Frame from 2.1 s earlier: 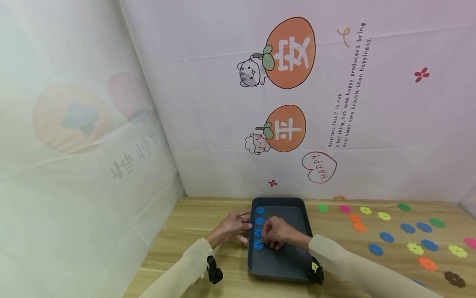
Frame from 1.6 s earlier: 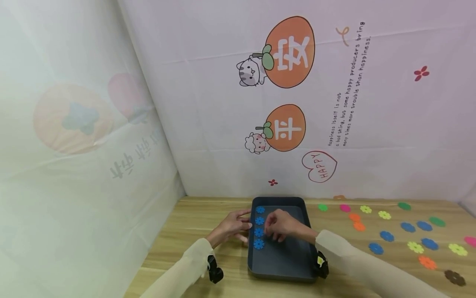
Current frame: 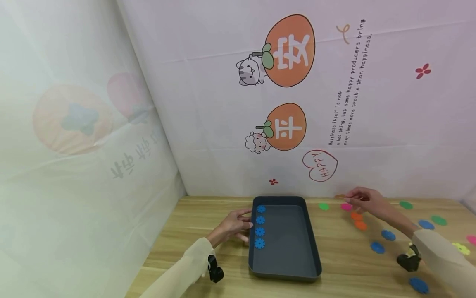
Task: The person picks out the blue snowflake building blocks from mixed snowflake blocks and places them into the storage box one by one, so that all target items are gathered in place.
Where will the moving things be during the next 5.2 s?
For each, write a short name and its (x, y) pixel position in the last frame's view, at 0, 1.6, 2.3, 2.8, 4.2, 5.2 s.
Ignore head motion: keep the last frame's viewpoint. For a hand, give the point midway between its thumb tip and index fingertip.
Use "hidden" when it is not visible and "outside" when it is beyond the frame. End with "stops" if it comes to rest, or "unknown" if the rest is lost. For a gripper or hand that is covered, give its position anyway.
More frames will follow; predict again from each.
blue snowflake block: (408, 225) (408, 225) (408, 225) (408, 225) (388, 216) (320, 209)
right hand: (351, 200) (406, 218) (411, 222) (411, 226) (394, 211) (326, 207)

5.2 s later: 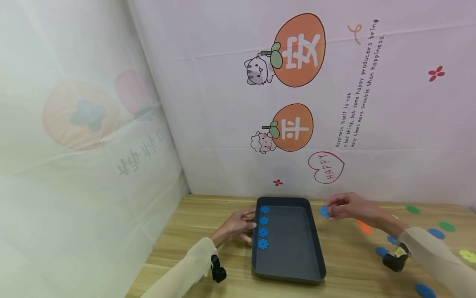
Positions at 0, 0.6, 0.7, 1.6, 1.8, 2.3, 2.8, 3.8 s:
blue snowflake block: (326, 212) (295, 223) (291, 227) (264, 257) stops
right hand: (332, 209) (301, 220) (297, 223) (271, 255) (271, 256) (272, 253) (278, 240) (321, 208)

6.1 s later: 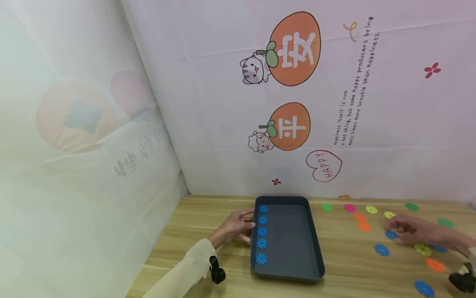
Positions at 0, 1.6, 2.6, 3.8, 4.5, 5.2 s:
blue snowflake block: (392, 235) hidden (291, 204) (275, 209) stops

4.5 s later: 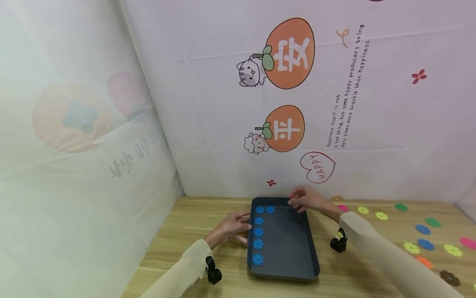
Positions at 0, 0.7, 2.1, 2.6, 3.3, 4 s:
blue snowflake block: (372, 248) (372, 248) (372, 248) (372, 248) (374, 246) (364, 229)
right hand: (295, 201) (325, 205) unknown

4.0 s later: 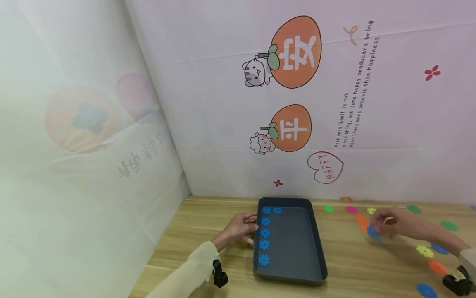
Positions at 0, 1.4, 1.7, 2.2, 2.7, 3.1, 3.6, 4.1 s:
blue snowflake block: (373, 232) (284, 214) (280, 217) stops
right hand: (379, 227) (291, 214) (286, 217) (285, 220) (286, 211) (294, 203) (316, 198) (349, 199)

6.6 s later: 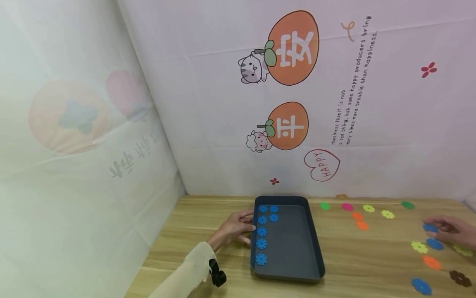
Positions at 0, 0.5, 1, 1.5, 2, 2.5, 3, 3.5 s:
blue snowflake block: (431, 228) (428, 218) (425, 208) (364, 200) (320, 204) (293, 215) (276, 228) (275, 231)

